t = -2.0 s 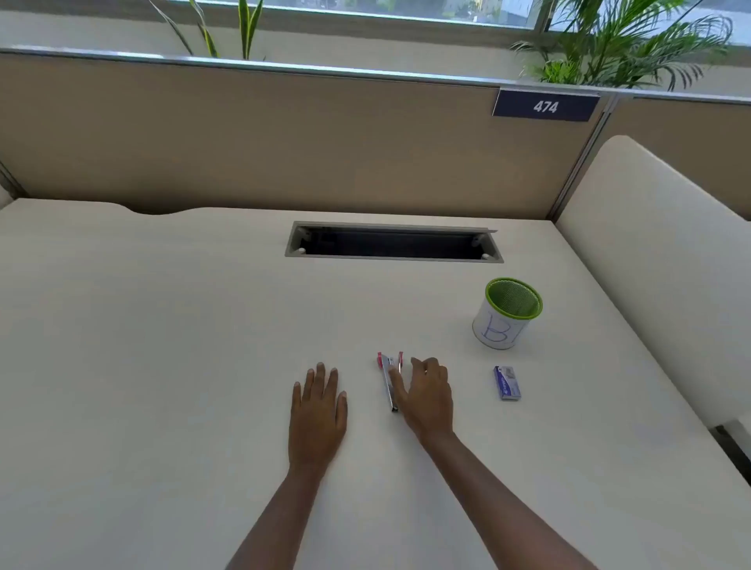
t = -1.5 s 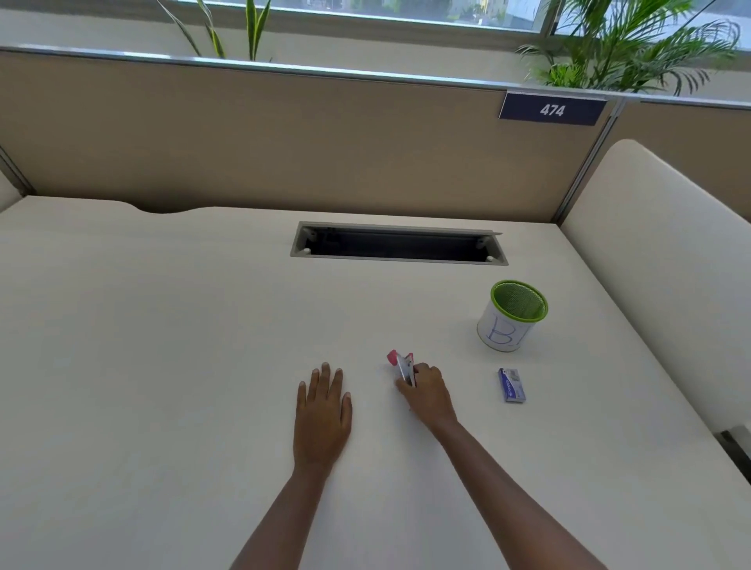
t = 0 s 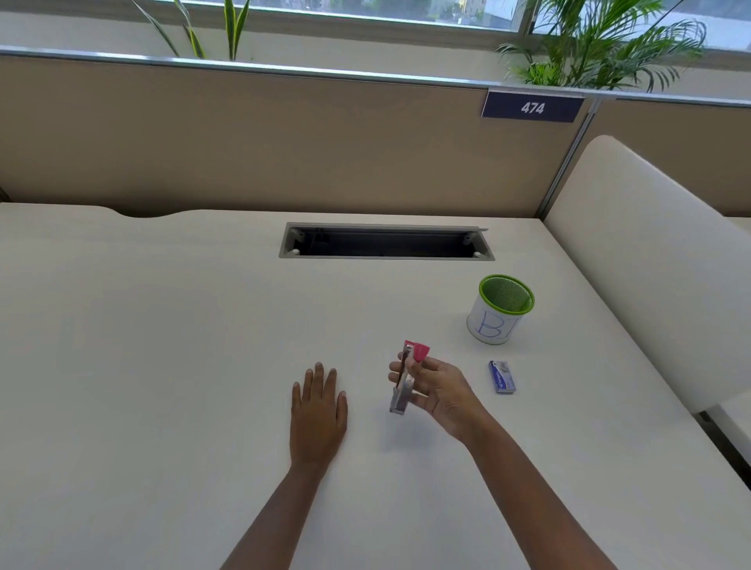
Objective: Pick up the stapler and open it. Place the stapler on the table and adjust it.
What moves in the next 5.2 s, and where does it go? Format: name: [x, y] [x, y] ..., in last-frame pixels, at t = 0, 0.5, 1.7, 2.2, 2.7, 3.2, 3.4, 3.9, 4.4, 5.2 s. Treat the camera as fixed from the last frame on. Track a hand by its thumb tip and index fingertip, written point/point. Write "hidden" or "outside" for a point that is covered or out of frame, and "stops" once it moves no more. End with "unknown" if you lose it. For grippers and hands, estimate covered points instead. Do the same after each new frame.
silver stapler with pink tips: [405, 377] [408, 383] [381, 376] [399, 382] [399, 390] [382, 369] [379, 365] [388, 374] [398, 394] [396, 402]
left hand: [339, 394]/[333, 381] [381, 357]/[405, 368] [359, 345]/[392, 343] [384, 344]/[415, 352] [386, 343]/[412, 361] [344, 325]/[368, 336] [338, 326]/[361, 333] [348, 317]/[373, 325] [369, 320]/[394, 333] [371, 324]/[399, 337]
right hand: [404, 362]/[392, 363] [412, 360]/[384, 373] [396, 379]/[386, 386] [404, 357]/[404, 333] [394, 351]/[401, 358] [402, 340]/[417, 357] [406, 357]/[417, 369] [402, 401]/[402, 397] [392, 347]/[384, 333] [389, 353]/[386, 339]

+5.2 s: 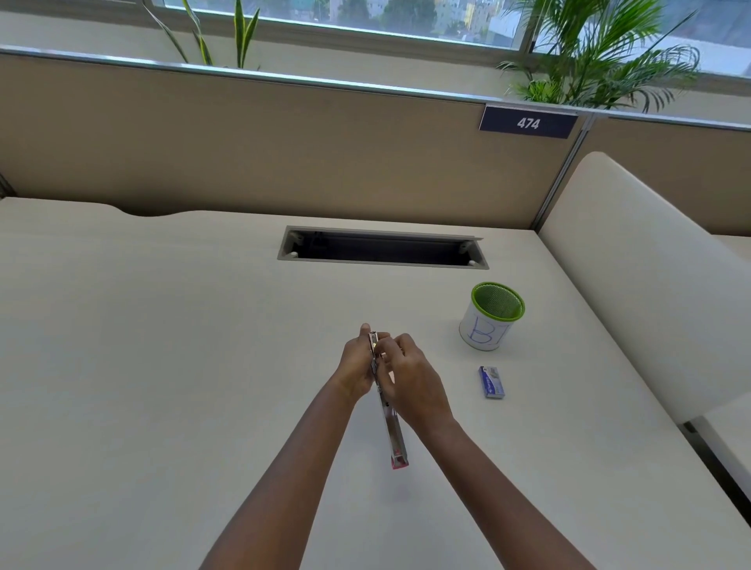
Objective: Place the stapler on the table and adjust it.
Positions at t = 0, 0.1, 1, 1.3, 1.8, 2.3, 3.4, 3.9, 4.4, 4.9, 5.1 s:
silver stapler with pink tips: [386, 402] [388, 405] [377, 387] [386, 410] [383, 412] [362, 429] [389, 384] [409, 353] [403, 354] [401, 360] [409, 368]
left hand: [364, 326]/[391, 339] [366, 327]/[392, 340] [356, 332]/[382, 345] [363, 340]/[387, 355] [369, 339]/[392, 359] [376, 336]/[377, 362] [400, 380]/[402, 382] [392, 366]/[393, 353] [387, 372]/[388, 359] [405, 378]/[400, 365] [404, 379]/[408, 379]
right hand: [380, 354]/[378, 340] [381, 358]/[378, 341] [374, 386]/[376, 385] [384, 375]/[380, 379] [382, 370]/[378, 364] [383, 369]/[368, 367] [410, 357]/[405, 359] [404, 359]/[392, 356] [410, 357]/[395, 362] [400, 376]/[393, 376] [404, 382]/[395, 377]

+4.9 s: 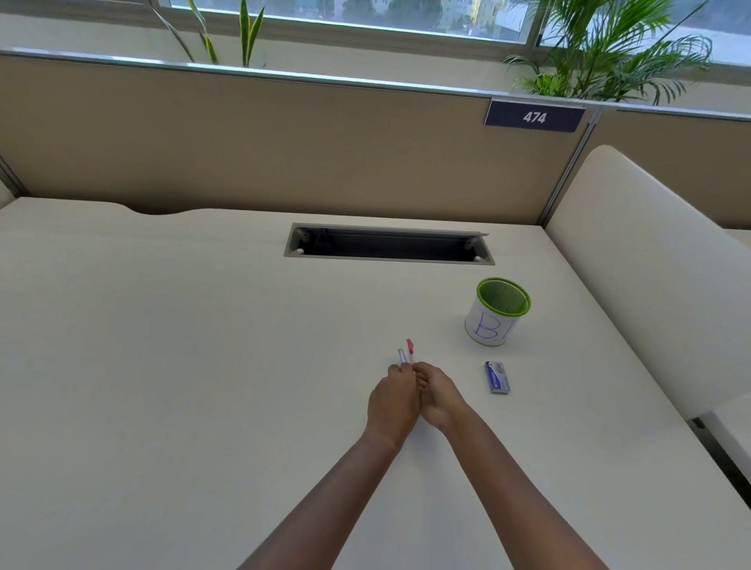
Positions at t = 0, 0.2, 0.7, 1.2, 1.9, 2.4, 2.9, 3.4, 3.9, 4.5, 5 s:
silver stapler with pink tips: [406, 355] [414, 362] [420, 402] [413, 403] [410, 404] [415, 396] [414, 390] [385, 361] [422, 394] stops
left hand: [410, 373]/[405, 360] [410, 373]/[414, 373] [388, 365]/[393, 364] [396, 365]/[399, 365] [393, 360]/[393, 359] [390, 357]/[391, 353] [382, 353]/[396, 356] [371, 361]/[390, 354] [389, 356]/[392, 353] [384, 352]/[390, 344] [374, 347]/[397, 348]
right hand: [406, 371]/[399, 370] [410, 377]/[400, 372] [410, 372]/[398, 373] [405, 370]/[391, 374] [402, 369]/[395, 378] [407, 361]/[394, 367] [401, 356]/[395, 352] [394, 361]/[388, 343] [412, 358]/[402, 364] [413, 353]/[402, 355] [410, 351]/[400, 351]

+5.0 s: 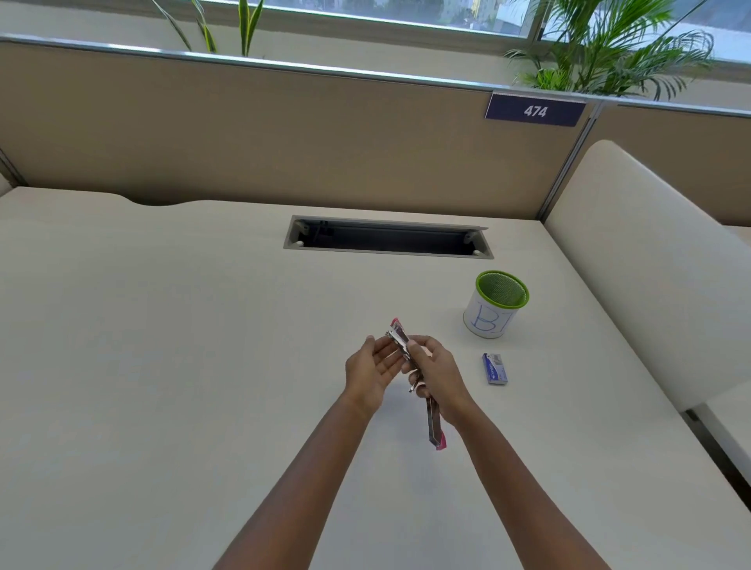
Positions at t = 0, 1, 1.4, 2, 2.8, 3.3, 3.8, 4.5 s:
silver stapler with pink tips: [420, 382] [420, 377] [418, 381] [411, 387] [398, 404] [388, 406] stops
left hand: [374, 337]/[397, 339] [392, 339]/[399, 331] [387, 338]/[388, 338] [389, 341]/[388, 346] [384, 346]/[379, 354] [378, 355]/[378, 359] [377, 355]/[378, 362] [367, 366]/[373, 362]
right hand: [409, 341]/[400, 342] [409, 338]/[403, 336] [407, 338]/[401, 340] [397, 350]/[391, 358] [383, 371]/[390, 389] [381, 373]/[386, 377] [393, 360]/[379, 348] [388, 356]/[381, 355]

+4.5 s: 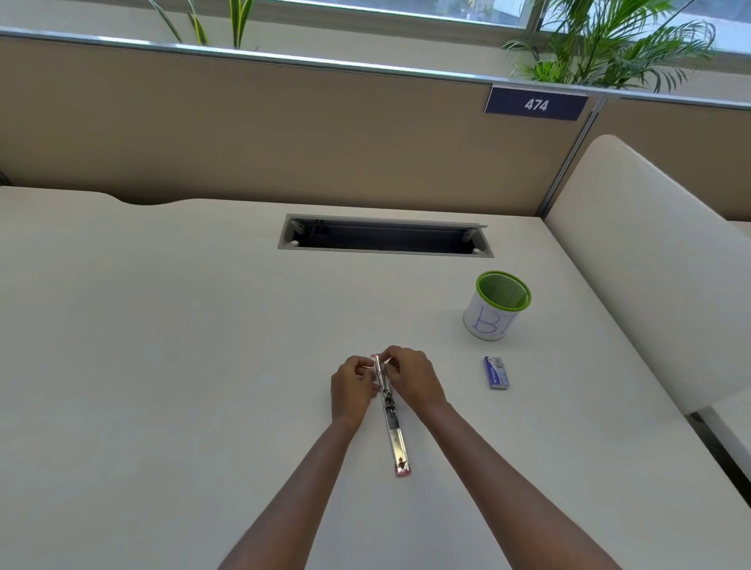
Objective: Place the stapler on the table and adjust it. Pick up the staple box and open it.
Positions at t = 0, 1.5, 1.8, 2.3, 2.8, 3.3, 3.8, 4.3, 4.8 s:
silver stapler with pink tips: [391, 414] [392, 412] [388, 407] [388, 396] [386, 406] stops
left hand: [365, 372]/[371, 367] [368, 383]/[384, 376] [379, 382]/[393, 369] [386, 369]/[392, 371] [367, 381]/[378, 373] [356, 368]/[357, 350] [361, 376]/[351, 348] [357, 372]/[347, 343] [356, 373]/[346, 344]
right hand: [387, 361]/[379, 360] [372, 380]/[392, 384] [385, 385]/[389, 382] [388, 375]/[389, 371] [384, 376]/[391, 376] [436, 363]/[425, 362] [401, 365]/[400, 366] [478, 301]/[479, 305] [522, 276]/[517, 274]

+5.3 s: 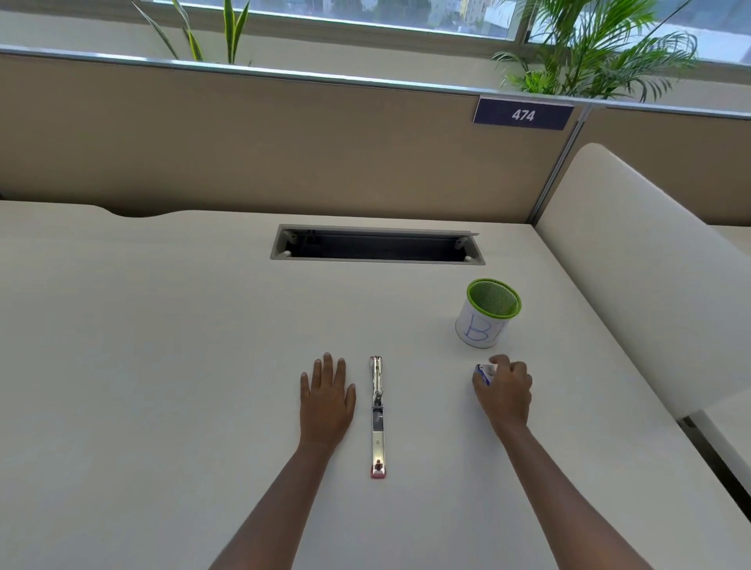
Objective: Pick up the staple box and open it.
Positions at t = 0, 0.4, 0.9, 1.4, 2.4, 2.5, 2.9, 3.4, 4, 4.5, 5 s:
small blue and white staple box: [486, 374] [466, 366] [391, 345] [365, 349] [360, 351] [359, 352] [362, 355] [360, 359] [361, 356] [363, 358] [374, 365]
left hand: [348, 383]/[338, 354] [353, 364]/[349, 345] [375, 332]/[392, 329] [349, 327]/[369, 335] [340, 333]/[357, 330] [341, 335]/[355, 331] [344, 339]/[356, 334] [343, 340]/[356, 336] [343, 336]/[352, 331] [350, 338]/[365, 334] [365, 344]/[383, 345]
right hand: [481, 375]/[495, 365] [458, 373]/[471, 357] [378, 340]/[394, 326] [366, 352]/[373, 339] [382, 356]/[380, 353] [383, 358]/[380, 357] [393, 362]/[386, 359] [385, 363]/[380, 354] [381, 376]/[381, 367] [379, 375]/[373, 369] [386, 368]/[382, 369]

